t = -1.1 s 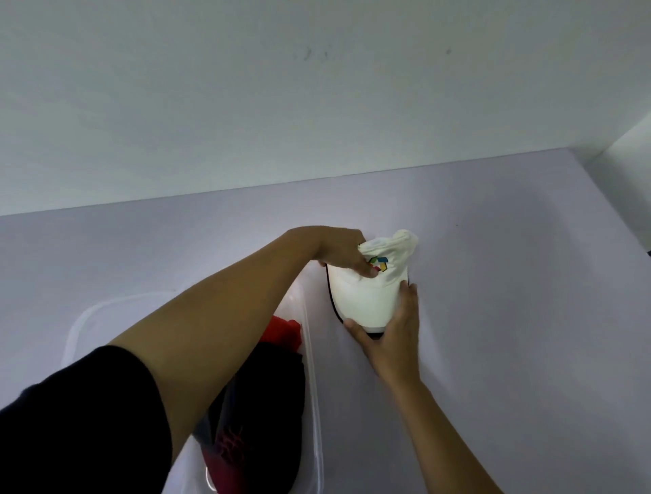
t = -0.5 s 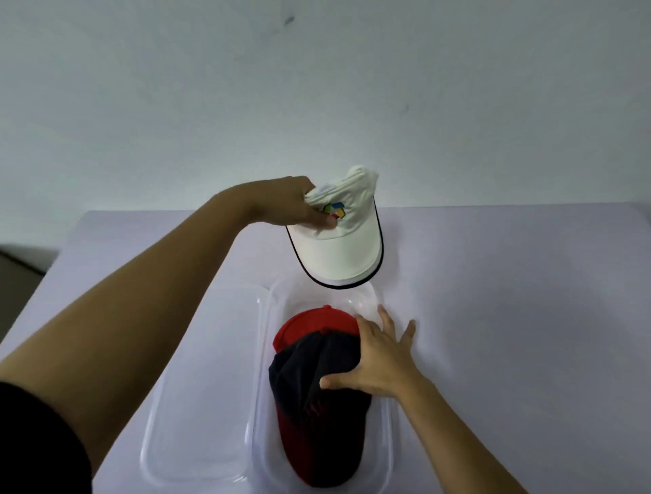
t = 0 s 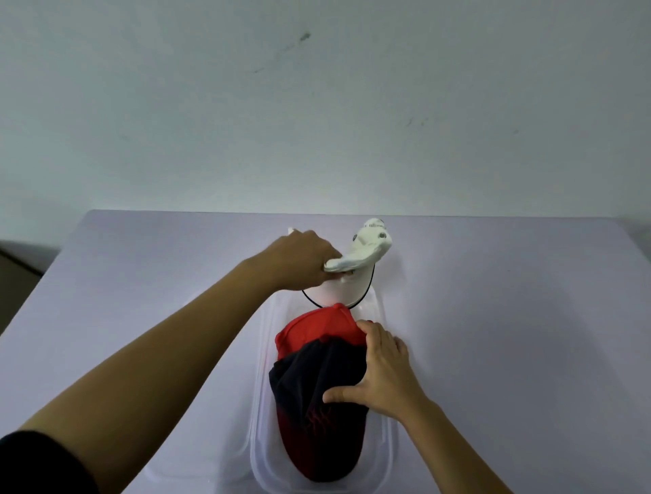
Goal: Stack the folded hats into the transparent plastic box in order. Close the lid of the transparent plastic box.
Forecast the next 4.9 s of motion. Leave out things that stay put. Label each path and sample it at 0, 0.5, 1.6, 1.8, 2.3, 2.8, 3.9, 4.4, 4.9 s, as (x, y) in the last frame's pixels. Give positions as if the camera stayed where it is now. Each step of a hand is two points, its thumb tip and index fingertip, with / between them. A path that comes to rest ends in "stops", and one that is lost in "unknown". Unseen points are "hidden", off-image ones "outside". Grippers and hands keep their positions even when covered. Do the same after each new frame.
white cap with colorful logo: (348, 268) (350, 293) (327, 304) (324, 305) (322, 305) (322, 298) stops
transparent plastic lid: (206, 397) (206, 397) (206, 397) (206, 397) (206, 397) (206, 397) (206, 397) (206, 397) (208, 380)
left hand: (343, 270)/(329, 274) (347, 301)/(335, 297) (309, 297)/(316, 290) (302, 290)/(307, 288) (299, 289)/(289, 293) (313, 321)/(299, 326) (309, 356)/(296, 361) (225, 346)/(212, 333) (164, 383)/(147, 395)
right hand: (322, 397)/(352, 319) (324, 402)/(353, 325) (353, 312)/(358, 281) (354, 293)/(347, 281) (350, 294)/(351, 285) (349, 327)/(350, 324) (343, 389)/(351, 346) (363, 398)/(385, 361) (378, 403)/(380, 384)

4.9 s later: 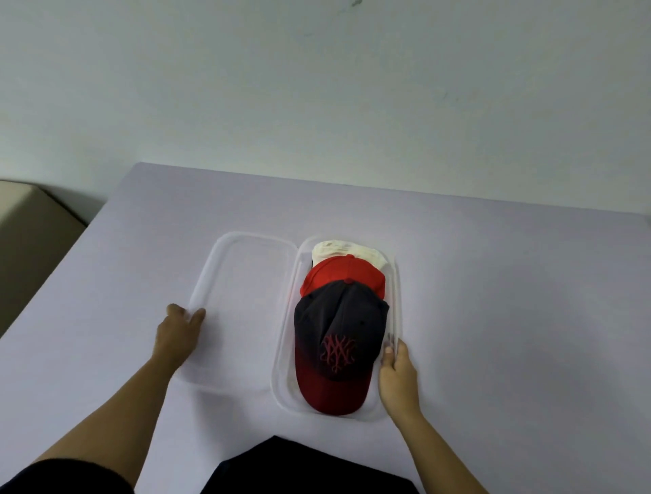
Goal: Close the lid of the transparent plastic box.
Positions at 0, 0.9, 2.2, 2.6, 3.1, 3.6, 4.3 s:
white cap with colorful logo: (348, 251) (348, 251) (348, 251) (348, 251) (364, 214) (390, 169) (398, 163)
red cap: (344, 271) (344, 271) (344, 271) (344, 271) (361, 233) (387, 186) (394, 178)
navy cap with maroon brim: (339, 342) (339, 342) (339, 342) (339, 342) (358, 299) (385, 238) (391, 227)
transparent plastic box: (339, 329) (339, 329) (339, 329) (339, 329) (359, 292) (385, 238) (390, 229)
transparent plastic lid: (240, 311) (343, 317) (339, 321) (338, 321) (360, 279) (389, 219) (398, 211)
left hand: (201, 311)/(185, 320) (289, 309)/(274, 288) (298, 315)/(292, 291) (298, 320)/(292, 294) (323, 271)/(316, 251) (356, 218)/(348, 204) (368, 210)/(358, 190)
right hand: (389, 346)/(392, 333) (404, 309)/(400, 297) (385, 324)/(401, 305) (374, 322)/(401, 304) (399, 275)/(419, 263) (419, 222)/(435, 214) (418, 204)/(434, 192)

